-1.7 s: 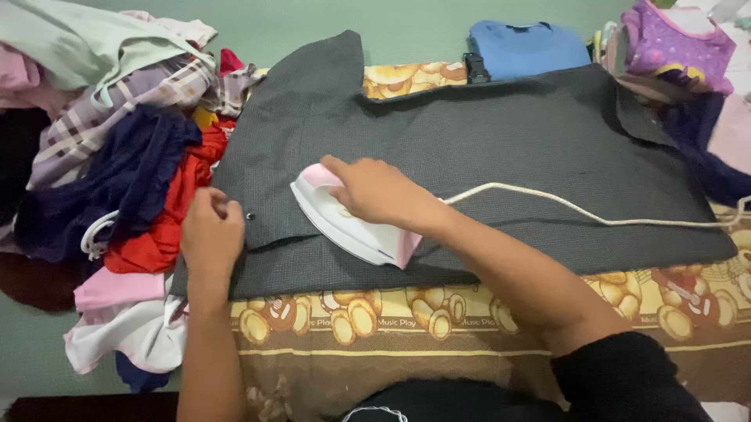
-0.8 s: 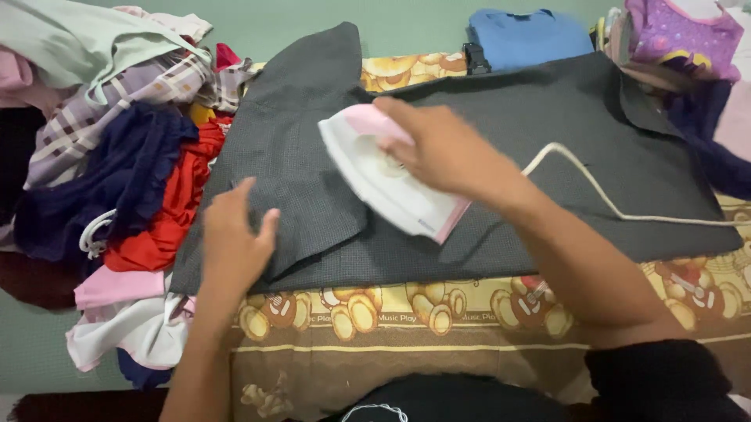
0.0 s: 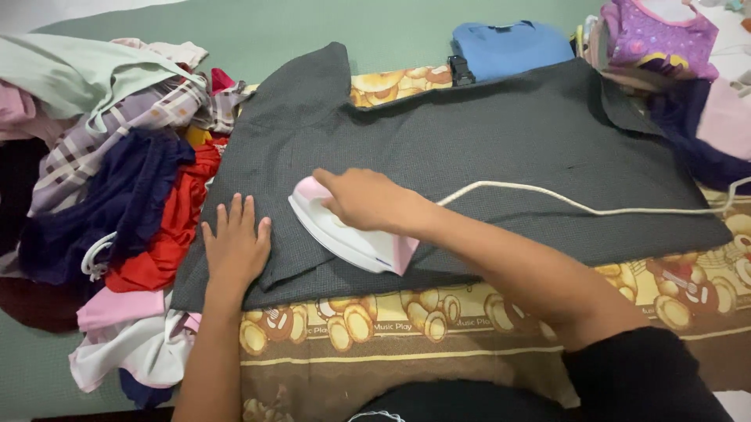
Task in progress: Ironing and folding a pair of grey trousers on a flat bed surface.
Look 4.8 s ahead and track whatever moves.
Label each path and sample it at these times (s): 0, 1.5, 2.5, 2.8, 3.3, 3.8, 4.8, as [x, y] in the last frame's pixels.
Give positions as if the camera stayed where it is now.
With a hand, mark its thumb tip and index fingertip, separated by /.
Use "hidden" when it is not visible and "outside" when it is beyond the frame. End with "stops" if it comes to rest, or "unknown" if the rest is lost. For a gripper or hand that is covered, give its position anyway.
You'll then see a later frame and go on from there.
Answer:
pink and white iron: [352, 229] [354, 222] [386, 241] [416, 266] [356, 287] [468, 264] [441, 261]
right hand: [329, 200]/[318, 174] [335, 188]/[330, 164] [374, 224]/[353, 195] [410, 260]/[382, 237] [343, 284]/[311, 264] [467, 257]/[436, 228] [438, 257]/[407, 230]

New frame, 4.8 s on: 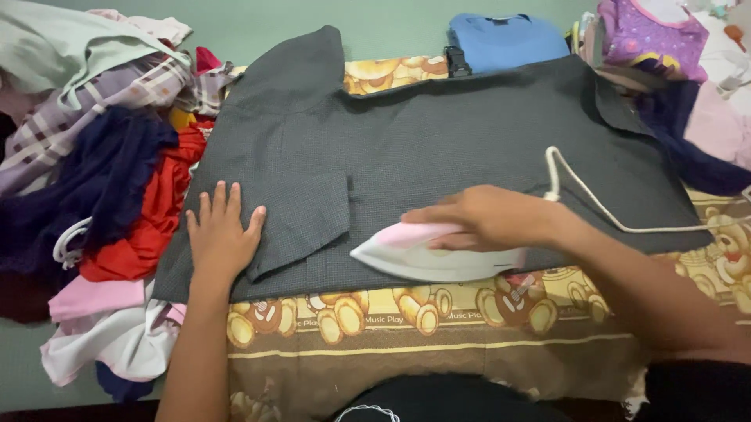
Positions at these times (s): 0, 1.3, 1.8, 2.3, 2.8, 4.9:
pink and white iron: [437, 252] [659, 231] [596, 245] [404, 257] [508, 222] hidden
right hand: [433, 248]/[402, 220] [662, 204]/[675, 178] [599, 240]/[582, 194] [408, 249]/[377, 220] [513, 205]/[502, 167] unknown

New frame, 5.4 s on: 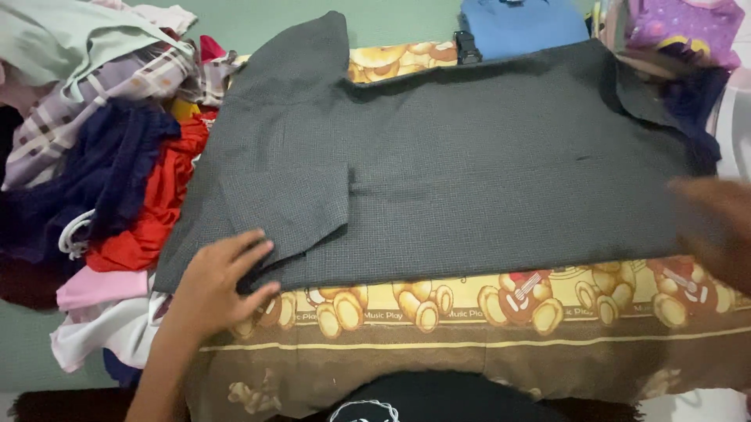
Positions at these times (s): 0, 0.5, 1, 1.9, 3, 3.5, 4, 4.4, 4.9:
dark grey garment: [437, 173] [430, 182] [431, 210] [427, 208] [430, 214] [430, 184] [433, 211] [440, 227] [437, 230]
left hand: [277, 289]/[270, 246] [226, 301]/[258, 265] [227, 360]/[245, 288] [341, 234]/[342, 196] [243, 81]/[227, 90] [211, 28]/[213, 40] [160, 172]/[158, 183] [198, 287]/[201, 280] [215, 182]/[224, 178]
right hand: [684, 227]/[674, 189] [652, 266]/[640, 226] [658, 308]/[629, 265] [601, 129]/[614, 110] [618, 95]/[602, 64] [655, 76]/[631, 49] [689, 194]/[696, 165] [693, 239]/[684, 223] [634, 158]/[627, 131]

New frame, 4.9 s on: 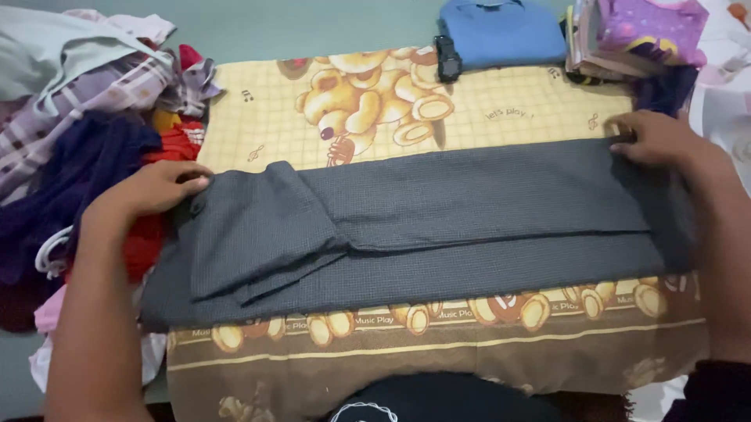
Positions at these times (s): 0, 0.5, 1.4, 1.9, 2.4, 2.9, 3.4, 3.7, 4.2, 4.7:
pink and white iron: [725, 123] [725, 123] [725, 123] [714, 134] [702, 145] [541, 152] [594, 178] [625, 147] [653, 177] [632, 157]
dark grey garment: [428, 225] [420, 196] stops
left hand: [205, 185]/[214, 181] [193, 164]/[195, 160] [288, 184]/[271, 163] [288, 181]/[270, 161] [287, 182]/[269, 160] [285, 182]/[267, 158] [287, 185]/[270, 161] stops
right hand: [614, 150]/[606, 125] [638, 101]/[640, 91] [591, 127]/[611, 109] unknown

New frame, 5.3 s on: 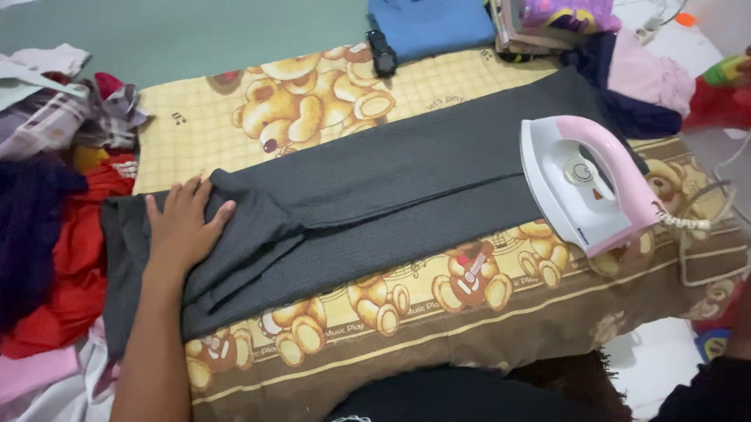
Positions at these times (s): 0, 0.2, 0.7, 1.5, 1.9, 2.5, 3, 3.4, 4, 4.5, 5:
pink and white iron: [587, 182] [587, 182] [587, 182] [587, 182] [587, 182] [587, 182] [587, 182] [587, 182] [587, 182] [566, 157] [608, 136]
folded navy and pink clothes: [631, 82] [631, 82] [631, 82] outside [342, 30] [333, 36] [335, 32] [334, 35] [332, 42] stops
left hand: [234, 201]/[212, 181] [233, 204]/[212, 183] [235, 203]/[214, 180] [238, 201]/[219, 179] [240, 203]/[221, 182] [245, 200]/[226, 177] [245, 201]/[226, 176] [246, 200]/[227, 177] [242, 203]/[224, 179] stops

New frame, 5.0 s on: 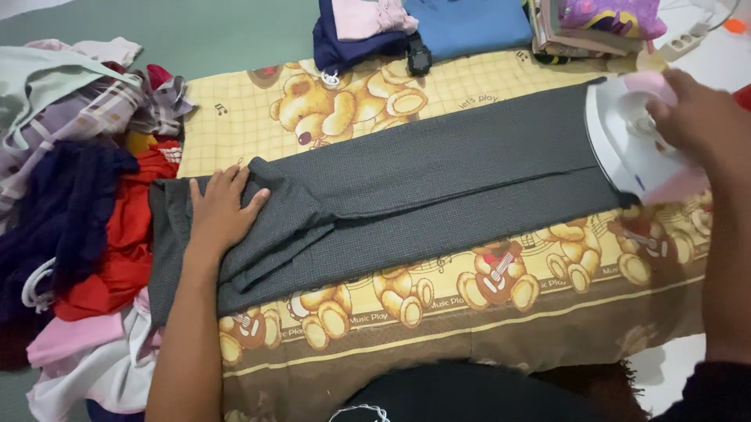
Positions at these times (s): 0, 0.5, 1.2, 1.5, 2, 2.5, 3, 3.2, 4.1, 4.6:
pink and white iron: [643, 136] [635, 157] [624, 197] [588, 147] [577, 174] [543, 146] [546, 184] [534, 173] [521, 179] [493, 151]
right hand: [651, 104]/[666, 81] [640, 125]/[655, 99] [629, 167]/[637, 138] [586, 115]/[590, 97] [580, 145]/[583, 120] [541, 112]/[550, 86] [549, 155]/[550, 128] [533, 141]/[535, 117] [520, 149]/[511, 118] [490, 118]/[489, 91]

